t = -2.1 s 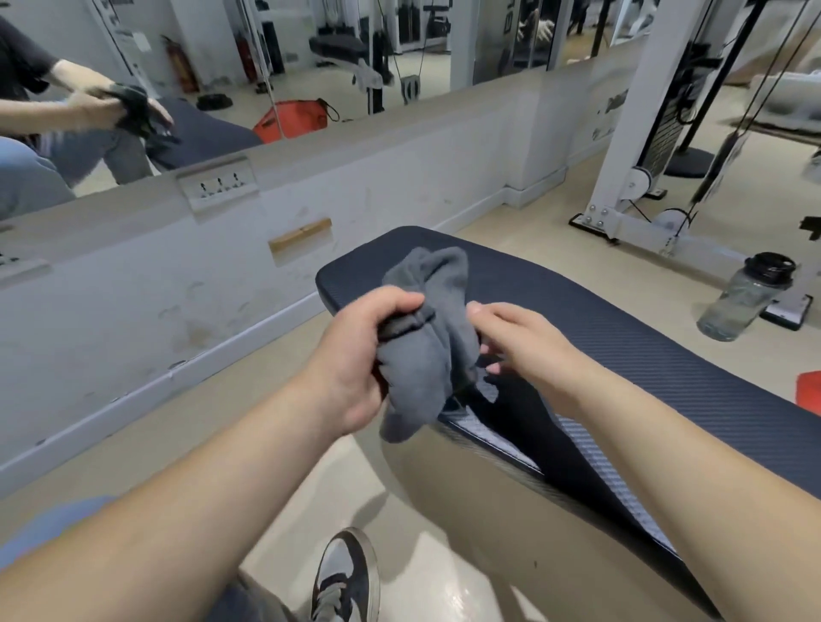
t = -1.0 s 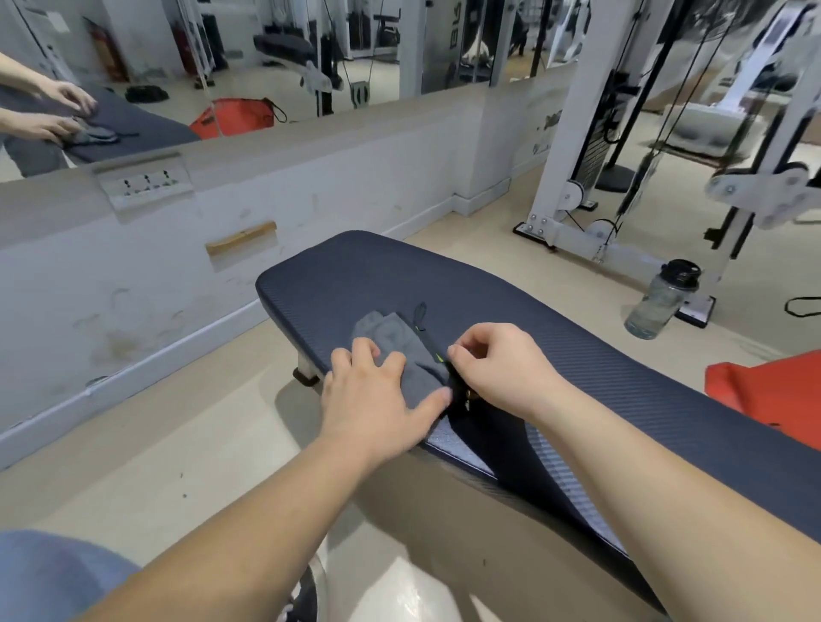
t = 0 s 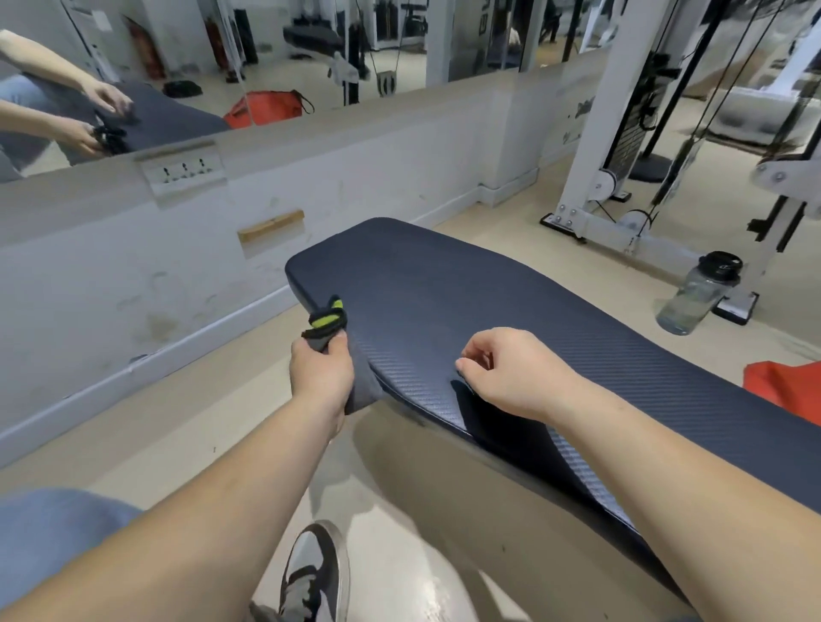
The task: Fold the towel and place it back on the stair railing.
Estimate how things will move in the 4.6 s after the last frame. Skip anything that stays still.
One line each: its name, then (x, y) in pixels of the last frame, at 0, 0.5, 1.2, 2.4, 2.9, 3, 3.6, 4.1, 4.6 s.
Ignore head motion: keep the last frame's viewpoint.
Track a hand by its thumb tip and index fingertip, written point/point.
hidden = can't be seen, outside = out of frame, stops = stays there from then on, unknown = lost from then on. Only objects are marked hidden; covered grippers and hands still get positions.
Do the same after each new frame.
gray and green towel: (340, 349) (357, 354) (317, 238) (473, 238) (689, 351) (682, 347) (762, 385) outside outside
left hand: (342, 331)/(332, 337) (355, 346)/(344, 359) (318, 235)/(319, 236) (468, 235)/(471, 238) (668, 348)/(669, 349) (662, 339)/(660, 342) (754, 380)/(737, 383) outside outside
right hand: (461, 359)/(467, 370) (405, 326)/(408, 329) (396, 245)/(410, 255) (556, 282)/(549, 294) (719, 356)/(719, 373) (755, 382)/(739, 396) outside outside unknown

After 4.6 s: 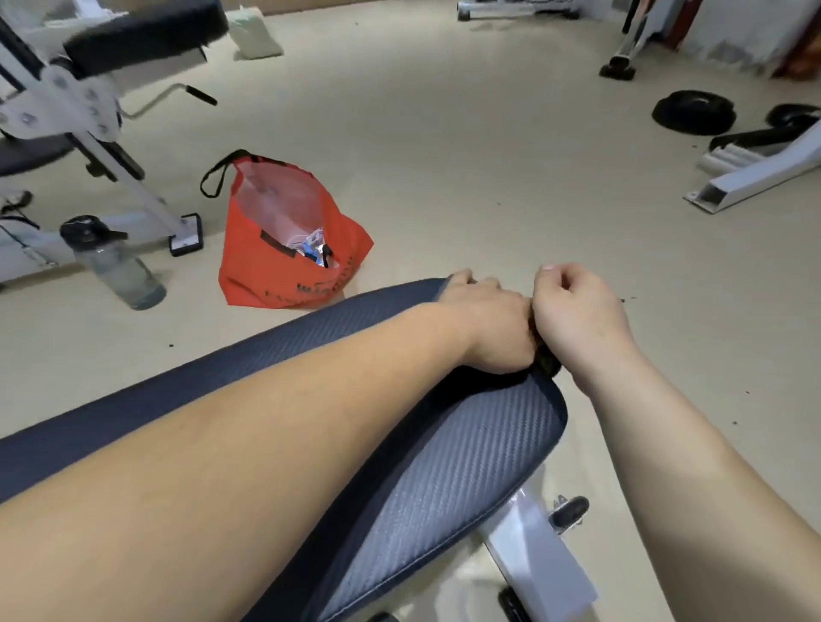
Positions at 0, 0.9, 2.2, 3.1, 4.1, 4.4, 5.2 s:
gray and green towel: (541, 353) (488, 469) outside hidden outside outside outside
left hand: (530, 332)/(530, 325) outside/(287, 608) outside outside outside outside outside
right hand: (550, 265)/(538, 301) (499, 418)/(580, 470) outside unknown

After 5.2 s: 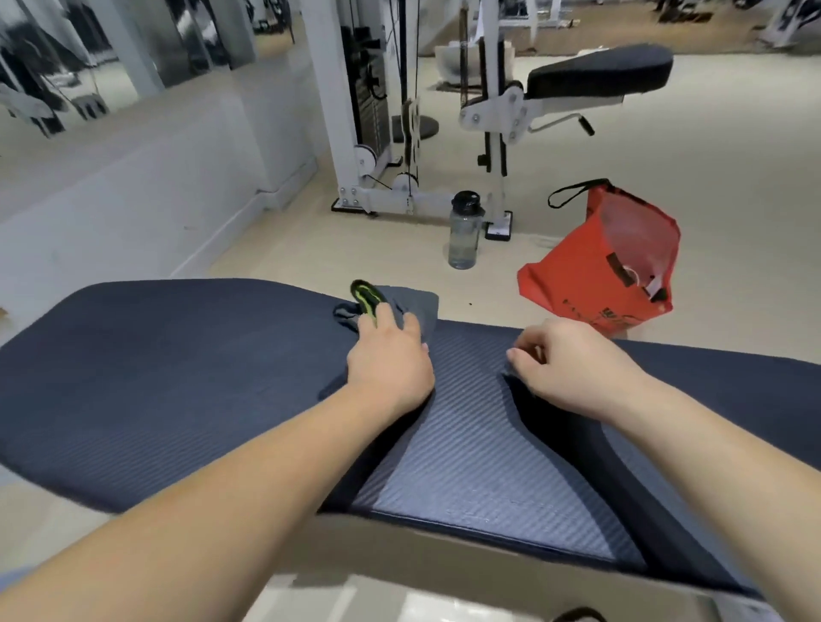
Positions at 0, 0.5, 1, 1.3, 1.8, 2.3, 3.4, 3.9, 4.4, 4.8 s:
gray and green towel: (391, 314) (537, 391) (648, 387) (641, 488) outside (646, 489) (433, 263) hidden hidden hidden
left hand: (423, 341)/(405, 315) (428, 390)/(443, 376) (438, 407)/(456, 382) (531, 458)/(560, 437) (665, 483)/(699, 475) (568, 477)/(616, 476) (404, 289)/(404, 230) unknown
right hand: (509, 350)/(515, 363) (468, 433)/(509, 389) (615, 384)/(638, 370) (639, 539)/(621, 488) outside (603, 475)/(629, 432) (455, 230)/(444, 248) unknown

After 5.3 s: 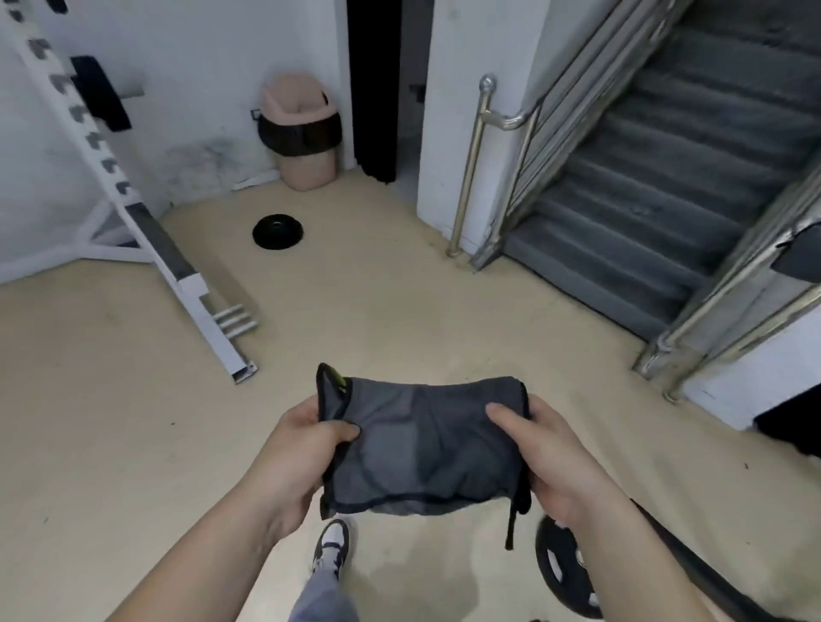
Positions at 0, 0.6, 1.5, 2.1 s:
gray and green towel: (423, 445) (567, 260) (729, 197) outside
left hand: (347, 434)/(367, 409) (575, 239)/(593, 240) (740, 189)/(748, 188) outside
right hand: (488, 403)/(484, 399) (583, 236)/(583, 250) (808, 155)/(772, 169) outside

